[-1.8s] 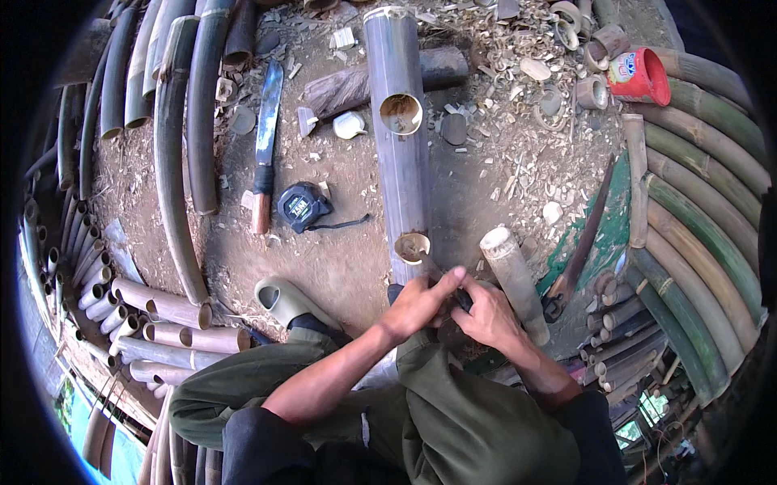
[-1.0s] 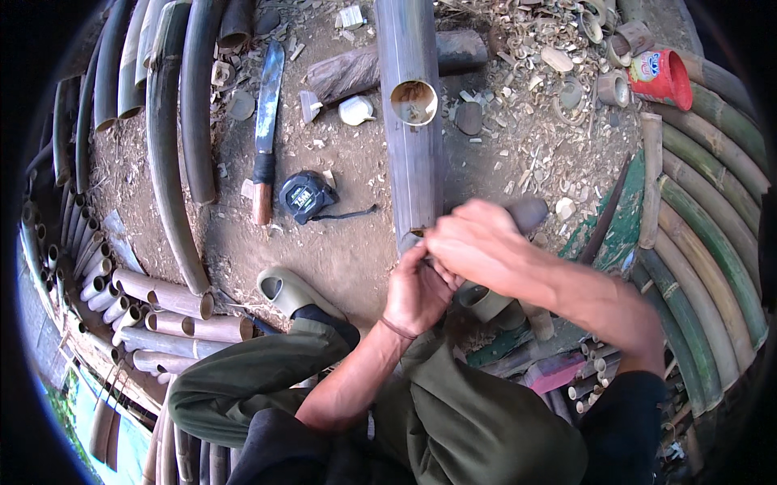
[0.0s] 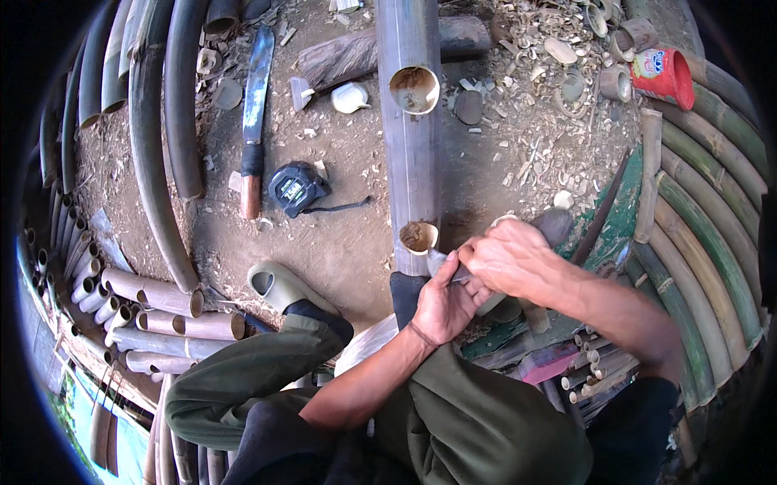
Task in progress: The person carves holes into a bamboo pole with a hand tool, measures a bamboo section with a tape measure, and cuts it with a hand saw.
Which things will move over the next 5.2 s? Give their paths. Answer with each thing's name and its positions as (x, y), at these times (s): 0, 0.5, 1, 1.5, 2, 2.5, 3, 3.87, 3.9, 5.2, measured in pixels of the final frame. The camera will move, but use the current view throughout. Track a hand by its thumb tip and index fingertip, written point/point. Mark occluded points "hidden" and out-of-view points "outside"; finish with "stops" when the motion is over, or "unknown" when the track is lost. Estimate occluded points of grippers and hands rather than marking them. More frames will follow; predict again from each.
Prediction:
curved carving knife with dark handle: (498, 246) (425, 285) (432, 280) (459, 219) (447, 301) (388, 262) (426, 241) (466, 310) (477, 316) (492, 291)
gray bamboo pole with two carved holes: (414, 131) (414, 131) (414, 131) (414, 131) (414, 131) (414, 131) (414, 131) (414, 131) (414, 131) (414, 156)
left hand: (452, 249)/(478, 247) (426, 271)/(424, 292) (430, 269)/(426, 287) (400, 241)/(436, 255) (426, 359)/(413, 307) (352, 289)/(345, 270) (452, 278)/(441, 281) (440, 350)/(437, 316) (445, 350)/(445, 316) (438, 288)/(406, 246)
right hand: (481, 270)/(484, 263) (428, 302)/(432, 283) (436, 304)/(438, 272) (437, 257)/(440, 248) (450, 291)/(429, 294) (407, 238)/(386, 246) (469, 254)/(432, 244) (460, 313)/(451, 312) (469, 321)/(458, 319) (463, 291)/(476, 274)

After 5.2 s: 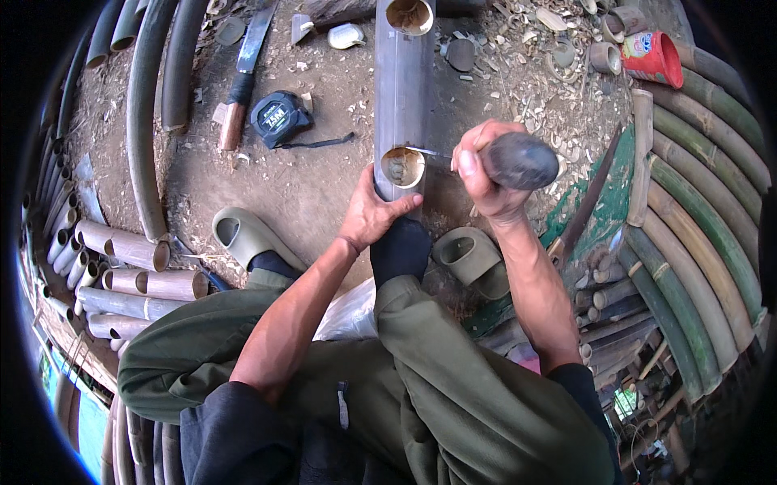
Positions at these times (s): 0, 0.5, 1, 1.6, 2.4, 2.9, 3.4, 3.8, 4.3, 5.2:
curved carving knife with dark handle: (492, 160) (512, 157) (418, 267) (433, 242) (414, 255) (455, 215) (490, 145) (501, 142) (538, 124) (529, 111)
green bamboo pole with tapered end: (141, 103) (141, 103) (141, 103) (141, 103) (141, 103) (141, 103) (141, 103) (141, 103) (151, 71) hidden
pale wooden club mallet: (515, 226) (515, 226) (515, 226) (515, 226) (515, 226) (515, 226) (515, 226) (515, 226) (515, 226) (517, 256)
left hand: (422, 199)/(387, 163) (426, 196)/(396, 160) (412, 200)/(399, 165) (432, 192)/(392, 164) (393, 190)/(389, 171) (393, 191)/(382, 163) (404, 160)/(381, 172) (351, 152)/(328, 160) (130, 71)/(113, 71) unknown
right hand: (455, 159)/(470, 140) (519, 134)/(520, 137) (406, 291)/(406, 278) (426, 268)/(424, 262) (398, 281)/(391, 270) (402, 211)/(405, 201) (439, 108)/(449, 107) (446, 86)/(452, 78) (549, 142)/(562, 108) (507, 329)/(549, 302)

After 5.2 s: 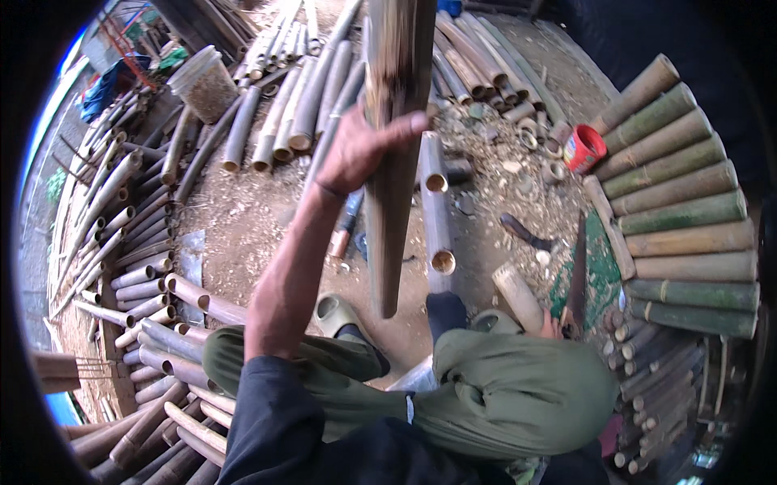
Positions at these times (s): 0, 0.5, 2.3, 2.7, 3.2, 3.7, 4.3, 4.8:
curved carving knife with dark handle: (527, 233) (527, 233) (527, 233) (527, 233) (516, 233) (561, 220) (475, 299) (472, 284)
green bamboo pole with tapered end: (395, 133) (482, 174) (415, 224) (369, 123) (302, 150) (281, 171) stops
pale wooden club mallet: (522, 301) (546, 286) (739, 343) (541, 237) (497, 259) stops
left hand: (426, 122)/(413, 105) (550, 146)/(541, 77) (495, 273)/(500, 186) outside (326, 145)/(314, 119) (402, 185)/(401, 180) (478, 217)/(465, 244) (459, 215)/(465, 220)

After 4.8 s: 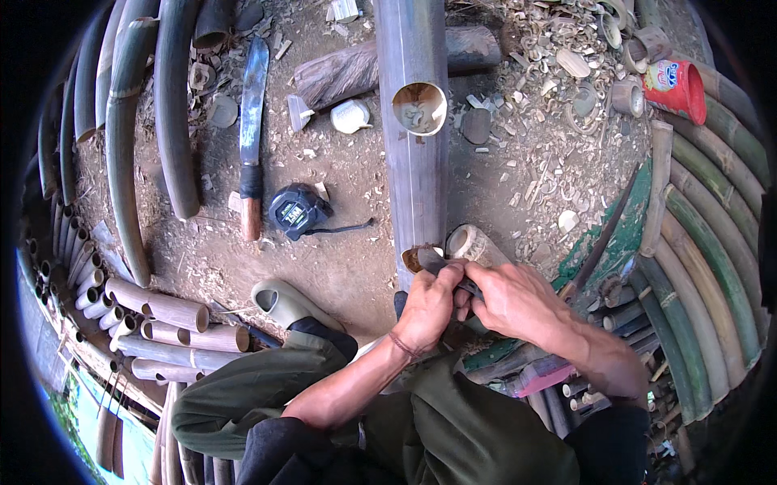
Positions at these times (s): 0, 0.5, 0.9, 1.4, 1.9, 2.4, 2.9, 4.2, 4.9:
curved carving knife with dark handle: (461, 276) (474, 243) (506, 301) (435, 320) (408, 308) (473, 288) (455, 336) (392, 300) (436, 320)
left hand: (458, 267)/(471, 276) (398, 265)/(418, 262) (457, 285)/(484, 274) (432, 302)/(446, 302) (414, 293)/(399, 309) (422, 273)/(452, 277) (446, 388)/(434, 333) (357, 310)/(359, 305) (442, 360)/(425, 328)
right hand: (478, 297)/(477, 277) (428, 282)/(432, 280) (487, 318)/(481, 291) (440, 337)/(445, 313) (400, 335)/(413, 299) (454, 302)/(446, 277) (454, 328)/(443, 325) (429, 298)/(398, 297) (432, 304)/(430, 300)

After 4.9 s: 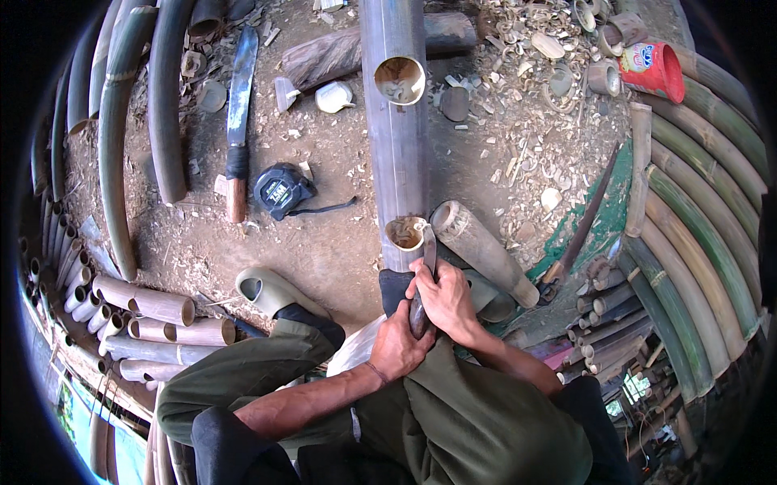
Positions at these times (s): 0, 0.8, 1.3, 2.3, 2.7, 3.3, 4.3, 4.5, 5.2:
curved carving knife with dark handle: (422, 285) (416, 291) (411, 286) (371, 207) (370, 304) (552, 156) (519, 124) stops
green bamboo pole with tapered end: (112, 143) (112, 143) (112, 143) (112, 143) (112, 143) (107, 107) outside hidden outside
pale wooden club mallet: (483, 251) (483, 251) (483, 251) (483, 251) (483, 251) (483, 251) (484, 254) (523, 266) (641, 484)
left hand: (431, 330)/(412, 298) (357, 319)/(367, 298) (400, 340)/(391, 308) (416, 241)/(403, 241) (372, 362)/(343, 323) unknown
right hand: (418, 269)/(416, 267) (411, 293)/(396, 289) (407, 276)/(403, 277) (451, 232)/(421, 224) (402, 311)/(375, 309) (544, 178)/(559, 171) (485, 377)/(515, 349) (511, 401)/(521, 369) outside

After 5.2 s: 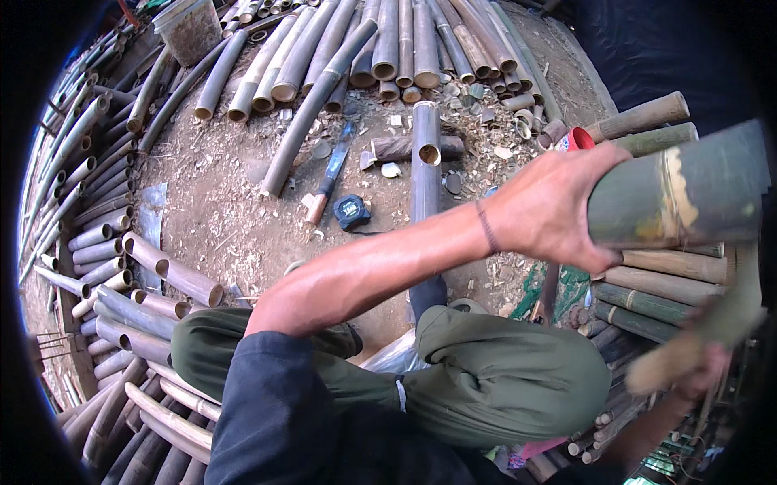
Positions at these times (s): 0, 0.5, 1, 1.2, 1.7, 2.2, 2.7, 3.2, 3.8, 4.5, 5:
curved carving knife with dark handle: (490, 192) (490, 192) (490, 192) (490, 192) (490, 192) (513, 210) (451, 209) (519, 192) (507, 210) stops
green bamboo pole with tapered end: (601, 206) (587, 207) (565, 230) (581, 213) (298, 174) (343, 240) (345, 239) (348, 238) (545, 163) (510, 250) (505, 235)
pale wooden club mallet: (698, 333) hidden (739, 341) (729, 338) (497, 251) (488, 269) stops
left hand: (604, 253)/(622, 159) (576, 247)/(595, 170) (546, 267)/(572, 198) (554, 267)/(586, 182) (436, 168)/(375, 109) (422, 148)/(367, 120) unknown

